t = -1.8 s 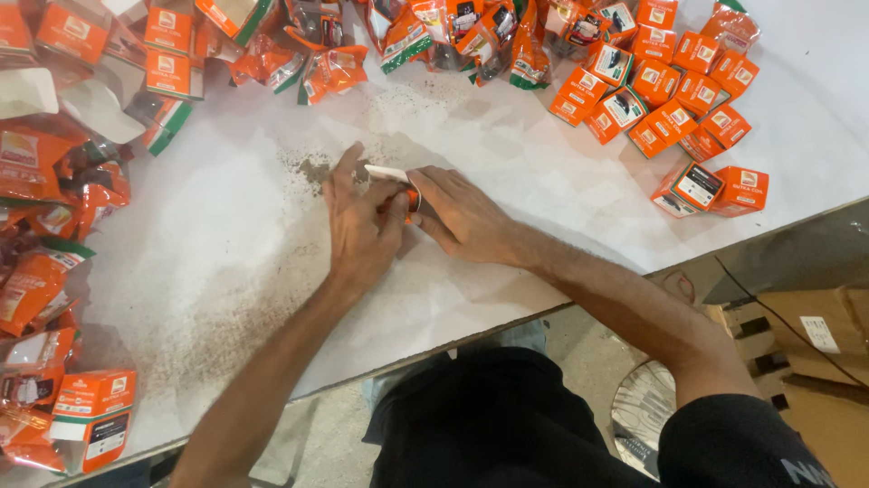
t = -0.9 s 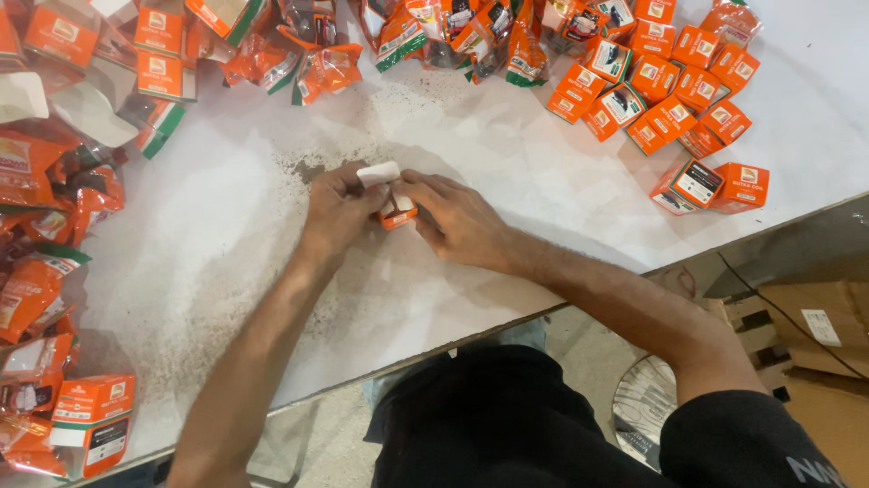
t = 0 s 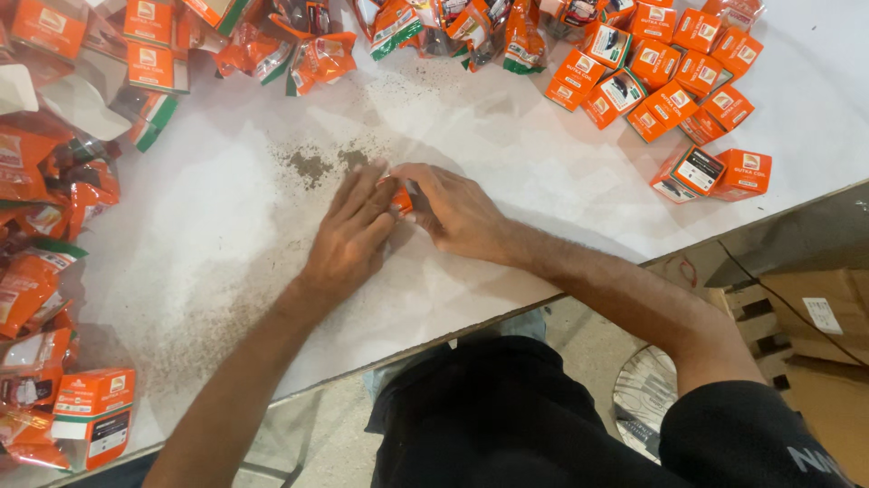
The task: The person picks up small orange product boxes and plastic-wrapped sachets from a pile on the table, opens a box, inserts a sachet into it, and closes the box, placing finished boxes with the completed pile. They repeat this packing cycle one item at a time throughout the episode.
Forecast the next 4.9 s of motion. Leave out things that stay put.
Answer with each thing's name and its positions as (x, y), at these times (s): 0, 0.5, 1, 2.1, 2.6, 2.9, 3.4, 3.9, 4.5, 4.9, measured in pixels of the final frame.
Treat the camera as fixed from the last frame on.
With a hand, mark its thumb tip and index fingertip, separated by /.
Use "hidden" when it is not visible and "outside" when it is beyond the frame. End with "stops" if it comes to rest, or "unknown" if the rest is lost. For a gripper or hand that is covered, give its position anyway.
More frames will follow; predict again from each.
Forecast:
small orange box: (399, 198) (534, 80) stops
small orange box: (217, 9) outside (429, 140) (405, 179) (399, 181) (391, 181) (400, 181) (404, 184) (406, 187) (539, 69)
orange plastic sachet: (320, 61) (320, 61) (342, 58) (393, 176) (401, 185) (393, 187) hidden hidden hidden hidden
left hand: (396, 220)/(390, 216) (211, 6)/outside (350, 82)/(346, 35) (382, 183)/(393, 170) (386, 165)/(385, 158) (372, 173)/(390, 155) (383, 185)/(392, 160) (398, 201)/(398, 188) (407, 220)/(402, 198) (337, 176)/(326, 142)
right hand: (408, 219)/(397, 170) (415, 186)/(421, 120) (418, 171)/(434, 115) (407, 213)/(401, 158) (404, 215)/(414, 132) (420, 206)/(403, 150) (420, 209)/(406, 166) (411, 208)/(418, 167) (403, 216)/(394, 147) (528, 91)/(553, 36)

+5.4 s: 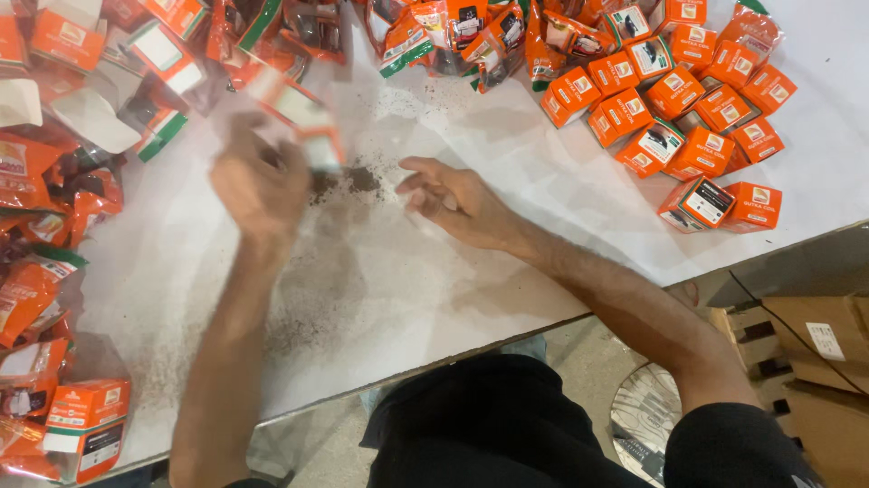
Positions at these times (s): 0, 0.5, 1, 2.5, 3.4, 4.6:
small orange box: (296, 115) (406, 169) (412, 150) (387, 203) (394, 206) (522, 99)
small orange box: hidden (364, 142) (339, 75) (339, 75) (339, 75) (448, 126)
orange plastic sachet: (267, 62) (267, 62) (280, 66) (390, 199) hidden hidden
left hand: (281, 145)/(265, 120) (346, 164)/(358, 131) (267, 86)/(277, 30) (390, 194)/(385, 177) (394, 222)/(390, 186) (422, 149)/(423, 105)
right hand: (416, 203)/(404, 167) (378, 183)/(394, 138) (407, 175)/(424, 109) (404, 229)/(406, 168) (408, 221)/(406, 190) (445, 130)/(431, 115)

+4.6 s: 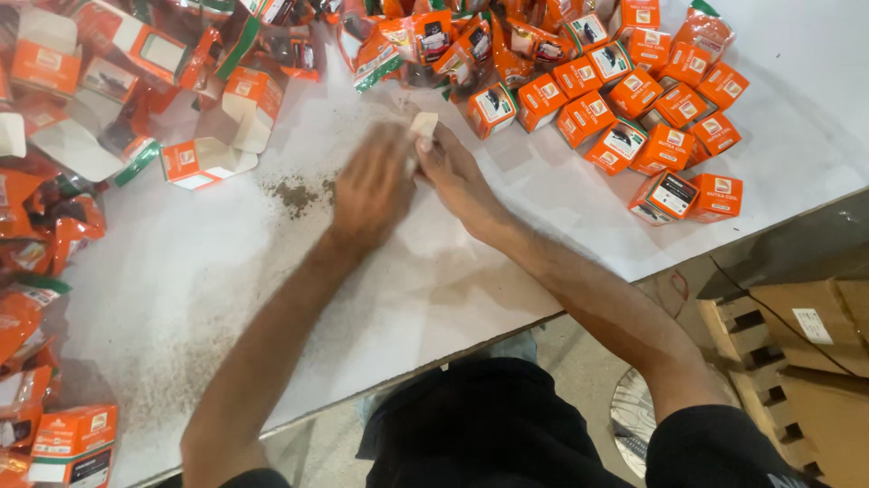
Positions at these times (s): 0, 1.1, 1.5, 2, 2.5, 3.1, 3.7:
small orange box: (422, 138) (382, 210) (375, 208) (369, 210) (379, 220) (379, 215) (509, 100)
small orange box: (250, 99) (250, 99) (250, 99) (250, 99) (250, 99) (250, 99) (289, 126)
orange plastic sachet: (289, 49) (376, 209) (378, 210) (370, 212) hidden hidden hidden
left hand: (400, 161)/(398, 119) (375, 226)/(369, 201) (369, 199)/(338, 172) (347, 208)/(364, 201) (387, 241)/(377, 208) (386, 244)/(380, 226) (302, 143)/(295, 125)
right hand: (422, 142)/(409, 128) (389, 243)/(378, 197) (392, 238)/(376, 187) (389, 237)/(378, 204) (391, 230)/(398, 189) (387, 242)/(377, 181) (430, 164)/(450, 94)

